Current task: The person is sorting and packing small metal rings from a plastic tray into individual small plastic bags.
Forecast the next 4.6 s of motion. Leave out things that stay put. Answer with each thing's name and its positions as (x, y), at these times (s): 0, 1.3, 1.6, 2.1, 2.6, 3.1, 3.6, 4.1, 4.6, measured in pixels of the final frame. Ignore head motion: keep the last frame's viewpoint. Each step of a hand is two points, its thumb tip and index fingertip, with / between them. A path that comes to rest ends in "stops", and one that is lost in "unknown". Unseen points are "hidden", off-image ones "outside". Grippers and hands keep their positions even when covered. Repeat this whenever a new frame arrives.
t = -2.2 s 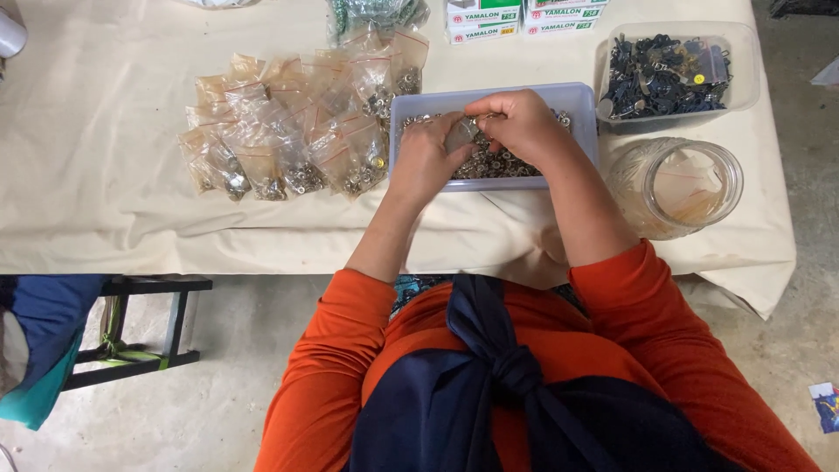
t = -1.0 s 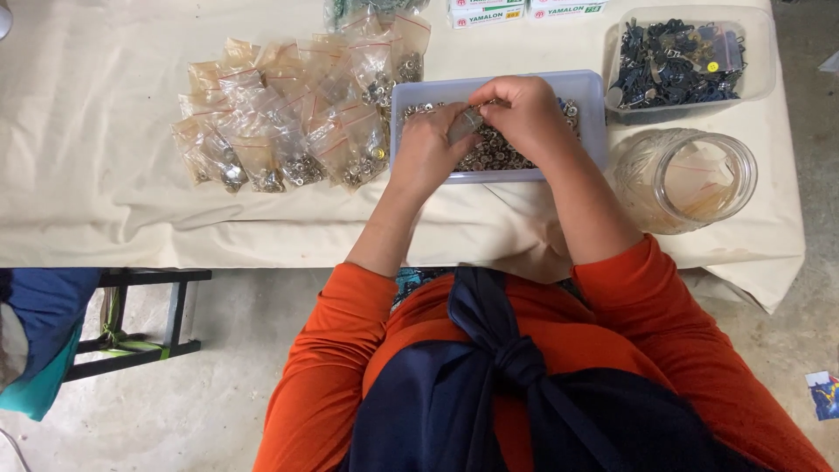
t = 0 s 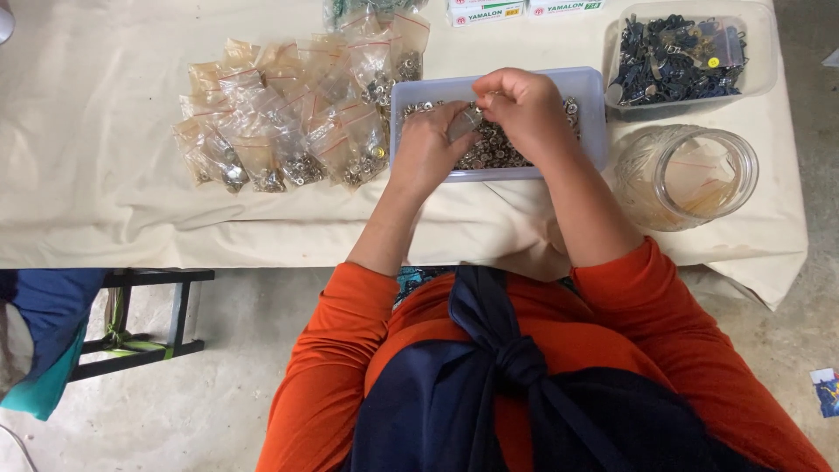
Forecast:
right hand: (488, 98)/(474, 90) (515, 112)/(506, 104) (509, 100)/(504, 101) (483, 114)/(479, 120) (500, 106)/(491, 96) (492, 99)/(484, 99) (490, 112)/(470, 106) (487, 109)/(480, 98) (494, 104)/(486, 97)

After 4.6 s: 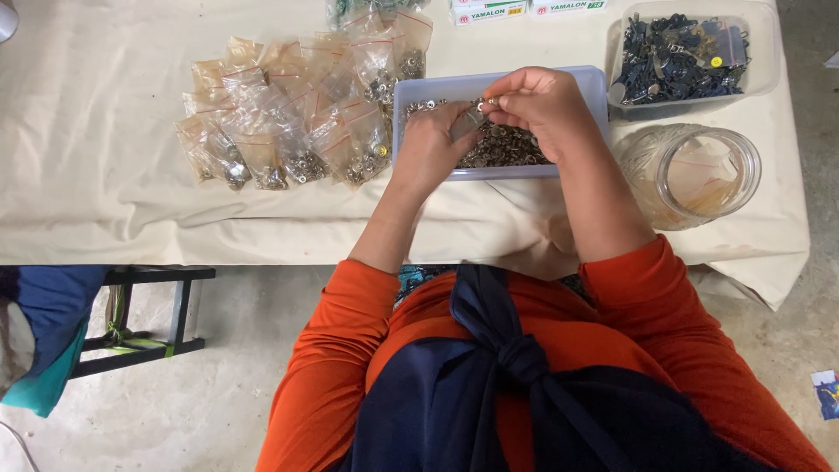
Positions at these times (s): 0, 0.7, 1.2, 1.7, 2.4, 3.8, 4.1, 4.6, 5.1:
right hand: (496, 101)/(489, 95) (480, 109)/(478, 101) (494, 108)/(479, 91) (503, 111)/(490, 101) (507, 98)/(501, 96) (482, 102)/(482, 110) (482, 100)/(486, 107) (489, 101)/(494, 109) (476, 105)/(477, 112)

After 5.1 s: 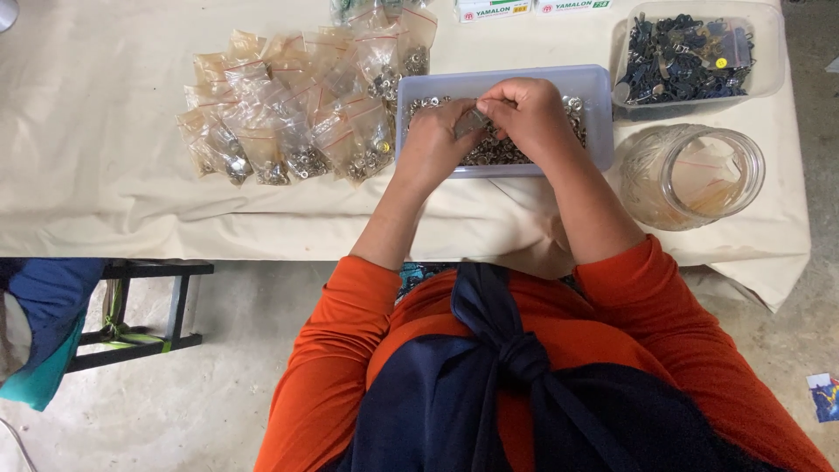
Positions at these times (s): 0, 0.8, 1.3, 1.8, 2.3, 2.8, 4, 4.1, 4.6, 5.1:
right hand: (482, 102)/(482, 109) (506, 97)/(492, 93) (499, 83)/(483, 72) (511, 126)/(512, 122) (506, 103)/(501, 99) (497, 98)/(493, 99) (486, 105)/(482, 105) (483, 107)/(476, 107) (487, 102)/(483, 99) (487, 103)/(485, 101)

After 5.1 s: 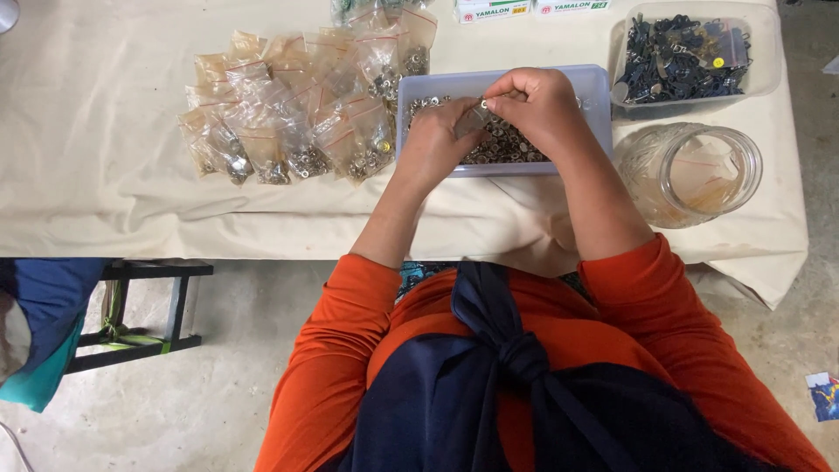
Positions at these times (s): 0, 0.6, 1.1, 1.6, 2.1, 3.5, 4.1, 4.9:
small clear zip bag of metal rings: (469, 119) (469, 119) (468, 119) (469, 121) (470, 121) (479, 116) (479, 124) (403, 44)
left hand: (485, 137)/(488, 103) (484, 136)/(483, 113) (485, 136)/(481, 106) (486, 137)/(478, 106) (482, 135)/(488, 107) (492, 138)/(477, 127) (476, 137)/(479, 144) (413, 58)/(385, 43)
right hand: (487, 102)/(485, 100) (480, 104)/(478, 99) (515, 127)/(518, 128) (509, 109)/(509, 115) (492, 106)/(493, 115) (485, 94)/(478, 87) (489, 118)/(489, 122) (526, 194)/(516, 170)

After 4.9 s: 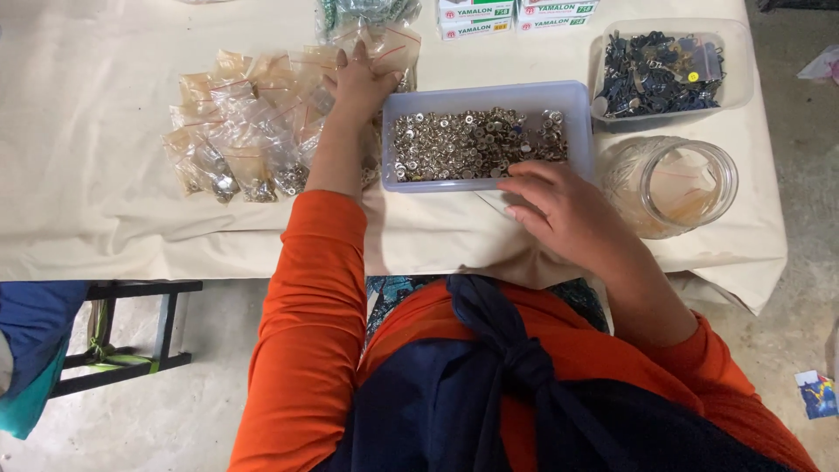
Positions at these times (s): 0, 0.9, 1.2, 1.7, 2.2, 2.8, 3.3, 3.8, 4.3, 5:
small clear zip bag: hidden hidden hidden hidden (690, 154) (528, 156) (505, 190) (503, 186) (470, 217) (475, 236)
clear round jar: (669, 186) (671, 181) (673, 178) (680, 153) stops
left hand: (399, 73)/(371, 59) (447, 145)/(436, 110) (448, 145)/(439, 113) (448, 145)/(440, 115) (452, 146)/(448, 117) (490, 189)/(497, 169) (486, 191)/(481, 186) (492, 190)/(495, 185) (487, 201)/(475, 198) (484, 220)/(500, 211)
right hand: (513, 208)/(502, 184) (699, 185)/(705, 206) (752, 165)/(748, 188) (697, 146)/(696, 161) (694, 120)/(687, 123) (532, 147)/(518, 127) (548, 160)/(545, 140) (513, 183)/(507, 160) (489, 198)/(482, 189) (494, 217)/(487, 211)

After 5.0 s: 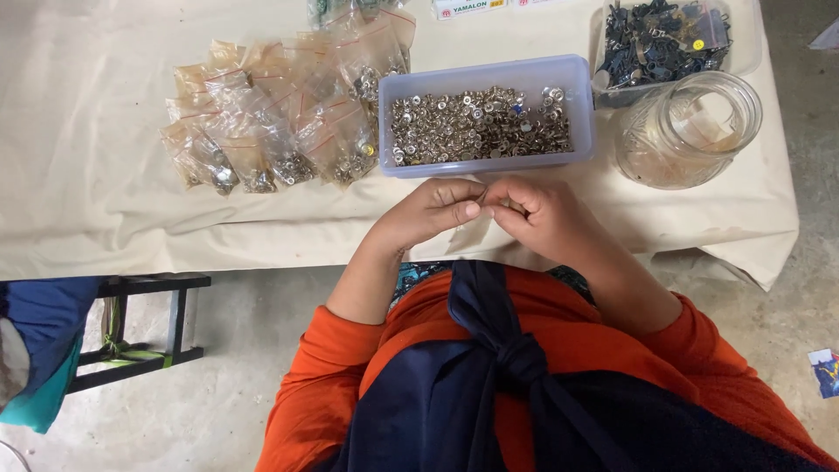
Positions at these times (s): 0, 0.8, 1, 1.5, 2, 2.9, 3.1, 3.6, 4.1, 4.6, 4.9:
small clear zip bag: (472, 220) (473, 232) (462, 219) (386, 154) (410, 72) (442, 109) stops
handful of small metal rings: hidden hidden hidden hidden hidden (504, 116) (506, 115) (474, 107) (490, 104) (489, 107) (476, 99)
left hand: (481, 204)/(497, 194) (477, 251)/(496, 226) (467, 240)/(487, 212) (386, 158)/(399, 120) (425, 84)/(406, 48) (461, 123)/(446, 84) (461, 125)/(447, 87) (463, 130)/(456, 97) stops
right hand: (491, 200)/(484, 194) (482, 232)/(465, 232) (478, 229)/(474, 236) (442, 113)/(429, 112) (453, 130)/(448, 134) (492, 106)/(486, 102) (491, 99)/(491, 96) (470, 100)/(469, 104) (478, 88)/(471, 84) (471, 84)/(474, 84) (472, 96)/(463, 88)

